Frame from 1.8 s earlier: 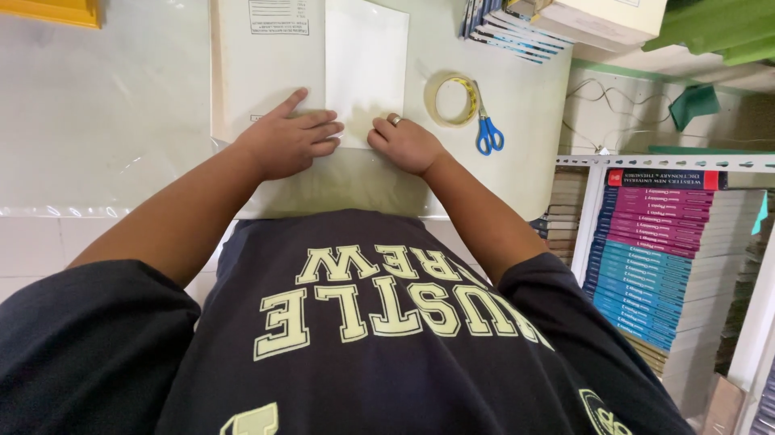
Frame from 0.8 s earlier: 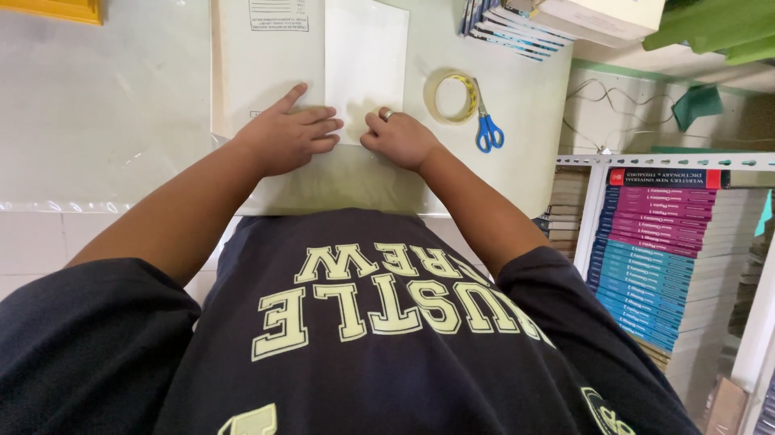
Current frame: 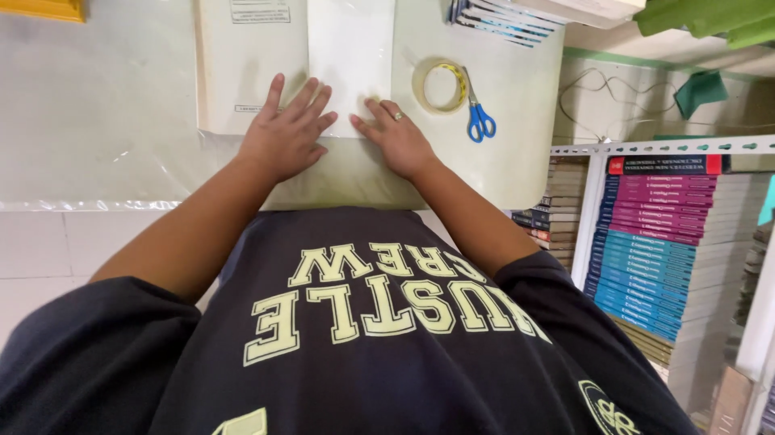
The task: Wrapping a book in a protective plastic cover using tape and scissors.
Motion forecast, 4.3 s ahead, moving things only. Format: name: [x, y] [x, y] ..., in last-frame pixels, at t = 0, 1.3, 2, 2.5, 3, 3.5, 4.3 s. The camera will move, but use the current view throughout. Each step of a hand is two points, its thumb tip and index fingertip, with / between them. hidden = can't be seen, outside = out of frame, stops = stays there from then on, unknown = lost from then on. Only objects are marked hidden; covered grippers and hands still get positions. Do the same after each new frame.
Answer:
blue paperback book with clear plastic cover: [297, 65] [246, 48] [228, 44] [237, 57] [227, 60] [231, 70] [209, 56]
left hand: [324, 151]/[330, 112] [243, 90]/[249, 100] [220, 114]/[201, 104] [237, 131]/[223, 133] [217, 90]/[197, 88] [240, 89]/[255, 82] [217, 99]/[176, 122]
right hand: [382, 136]/[353, 118] [312, 128]/[296, 107] [279, 141]/[270, 111] [301, 91]/[329, 68] [286, 85]/[285, 49] [273, 28]/outside [292, 126]/[302, 111]

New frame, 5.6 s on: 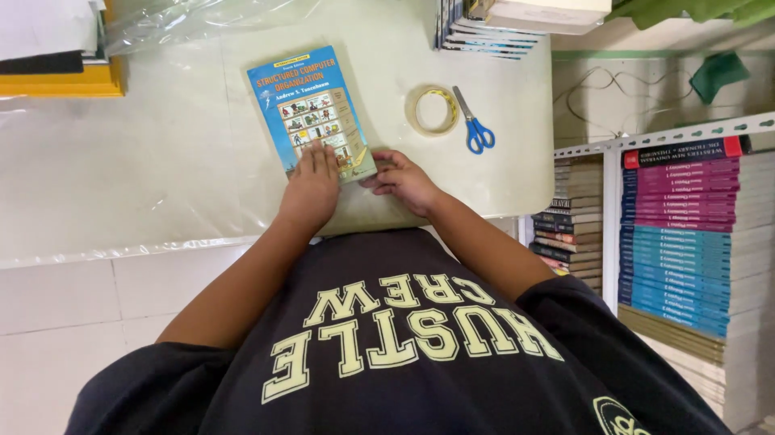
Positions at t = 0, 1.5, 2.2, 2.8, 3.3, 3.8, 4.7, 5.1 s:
blue paperback book with clear plastic cover: [311, 115] [348, 142] stops
roll of clear tape with yellow core: [431, 110] [468, 97] [461, 96] [339, 139] [322, 139] [337, 131] [403, 154] [430, 161]
small clear plastic scrap: hidden hidden [398, 120] [312, 133] [239, 144] hidden hidden hidden
left hand: [329, 178]/[324, 145] [414, 159]/[413, 148] [414, 118]/[408, 115] [240, 148]/[241, 149] [233, 148]/[230, 152] [353, 149]/[359, 142] [407, 191]/[408, 181] [426, 177]/[424, 183]
right hand: [379, 176]/[369, 156] [458, 119]/[461, 111] [460, 122]/[461, 113] [370, 160]/[365, 149] [354, 161]/[349, 149] [368, 164]/[365, 153] [424, 149]/[423, 141] [446, 137]/[443, 134]

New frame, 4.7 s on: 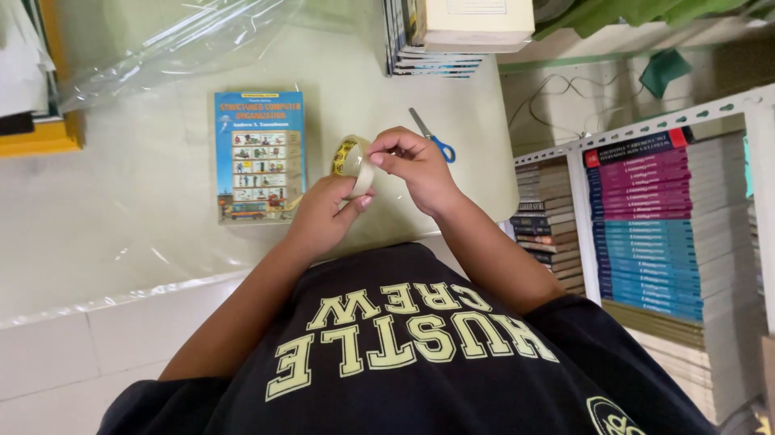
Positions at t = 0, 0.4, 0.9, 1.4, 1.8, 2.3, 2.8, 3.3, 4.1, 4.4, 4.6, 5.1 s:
roll of clear tape with yellow core: [352, 166] [376, 169] [399, 183] [403, 201] [376, 206] [303, 215] [205, 258] [166, 277] [269, 244] [308, 228] [324, 230] [322, 236]
torn scrap of clear tape: hidden hidden hidden hidden [434, 99] [341, 163] [234, 192] [187, 178] hidden hidden hidden hidden
left hand: [367, 202]/[368, 192] [384, 186]/[385, 192] [390, 187]/[402, 162] [410, 180]/[411, 170] [379, 193]/[378, 188] [289, 201]/[287, 197] [188, 247]/[187, 245] [141, 266]/[150, 258] [261, 224]/[277, 217] [323, 228]/[326, 197] [339, 233]/[338, 201] [316, 237]/[316, 219]
right hand: [377, 159]/[374, 152] [396, 144]/[393, 142] [415, 150]/[416, 147] [417, 152]/[416, 148] [446, 84]/[447, 84] [348, 155]/[351, 149] [240, 191]/[234, 184] [212, 186]/[185, 158] [278, 228]/[263, 230] [326, 214]/[320, 215] [339, 214]/[330, 217] [350, 195]/[347, 199]

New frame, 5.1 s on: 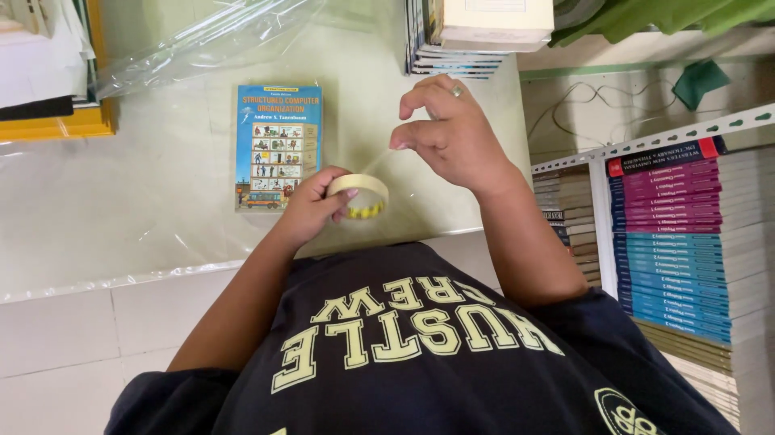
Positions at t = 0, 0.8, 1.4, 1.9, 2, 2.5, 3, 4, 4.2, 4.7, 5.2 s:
roll of clear tape with yellow core: [358, 196] [357, 177] [348, 169] [369, 192] [370, 195] [370, 195] [373, 189] [387, 183] [394, 175] [388, 128] [388, 128]
blue-handled scissors: hidden hidden hidden [434, 141] [430, 145] [426, 164] [438, 186] [463, 181] [467, 174] [493, 139] [471, 124]
left hand: [352, 195]/[354, 178] [369, 185]/[361, 139] [349, 156]/[339, 153] [375, 185]/[375, 184] [377, 183]/[377, 182] [368, 172]/[370, 169] [388, 161]/[389, 160] [403, 155]/[401, 154] [407, 134]/[410, 132] [377, 144]/[378, 139] [320, 146]/[322, 140]
right hand: [399, 143]/[397, 143] [378, 173]/[377, 163] [415, 131]/[420, 126] [440, 163]/[447, 154] [437, 165]/[445, 156] [428, 182]/[432, 171] [452, 209]/[448, 167] [463, 186]/[469, 170] [467, 180]/[473, 165] [484, 156]/[499, 151] [479, 143]/[478, 145]

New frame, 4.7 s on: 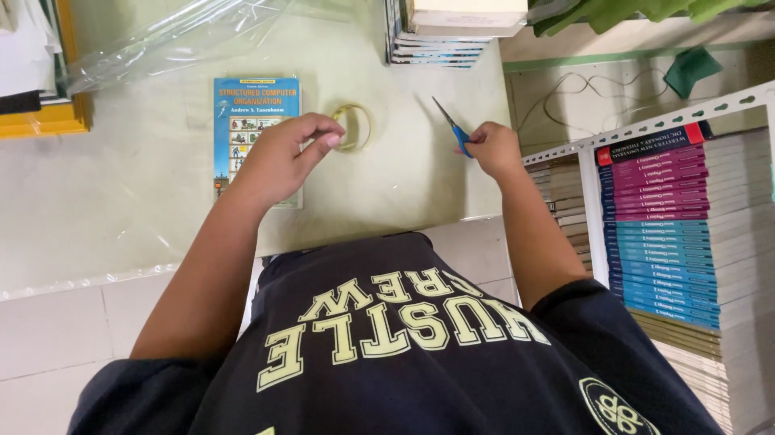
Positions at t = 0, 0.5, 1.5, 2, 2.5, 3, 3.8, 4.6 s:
blue paperback book with clear plastic cover: [257, 135] [257, 135] [257, 135] [257, 135] [257, 135] [213, 163] [243, 147] [282, 156]
roll of clear tape with yellow core: [349, 127] [349, 127] [319, 102] [360, 121] [311, 132] stops
blue-handled scissors: [457, 130] [440, 114] [345, 139] stops
left hand: [339, 138]/[341, 133] [286, 141]/[288, 136] [304, 162]/[322, 159] [280, 169]/[303, 169] [258, 174]/[285, 160] [293, 206]/[285, 185] [179, 183]/[189, 176] [266, 183]/[251, 160]
right hand: [460, 149]/[475, 143] [457, 137]/[457, 138] [346, 118]/[361, 136] [380, 129]/[383, 130] [278, 187]/[269, 182] [340, 178]/[343, 168] [281, 215]/[271, 154] [337, 169]/[366, 145]

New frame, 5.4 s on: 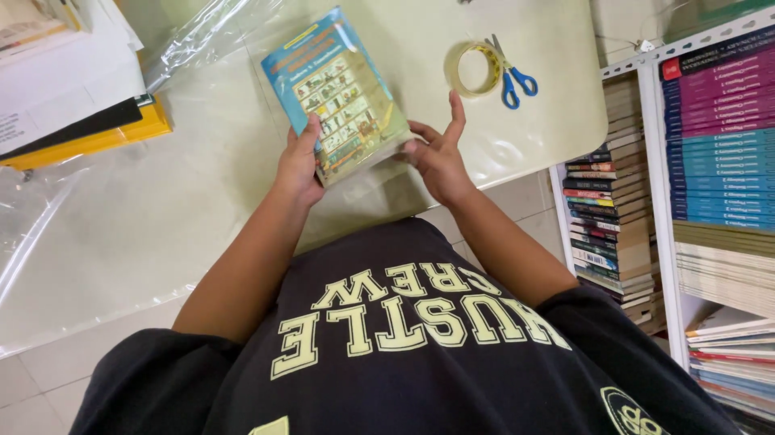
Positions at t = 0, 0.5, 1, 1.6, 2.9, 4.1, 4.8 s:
blue paperback book with clear plastic cover: [337, 99] [336, 94] [307, 131] [342, 99] [332, 100] [332, 108] [332, 101]
left hand: [312, 116]/[318, 109] [301, 122]/[355, 138] [303, 138]/[316, 130] [326, 134]/[302, 104] [326, 182]/[355, 156] [352, 181]/[366, 164] [358, 182]/[359, 174]
right hand: [410, 144]/[456, 98] [397, 143]/[460, 76] [356, 173]/[389, 87] [435, 111]/[470, 42] [415, 191]/[413, 168] [417, 185]/[409, 170] [419, 179]/[420, 155]

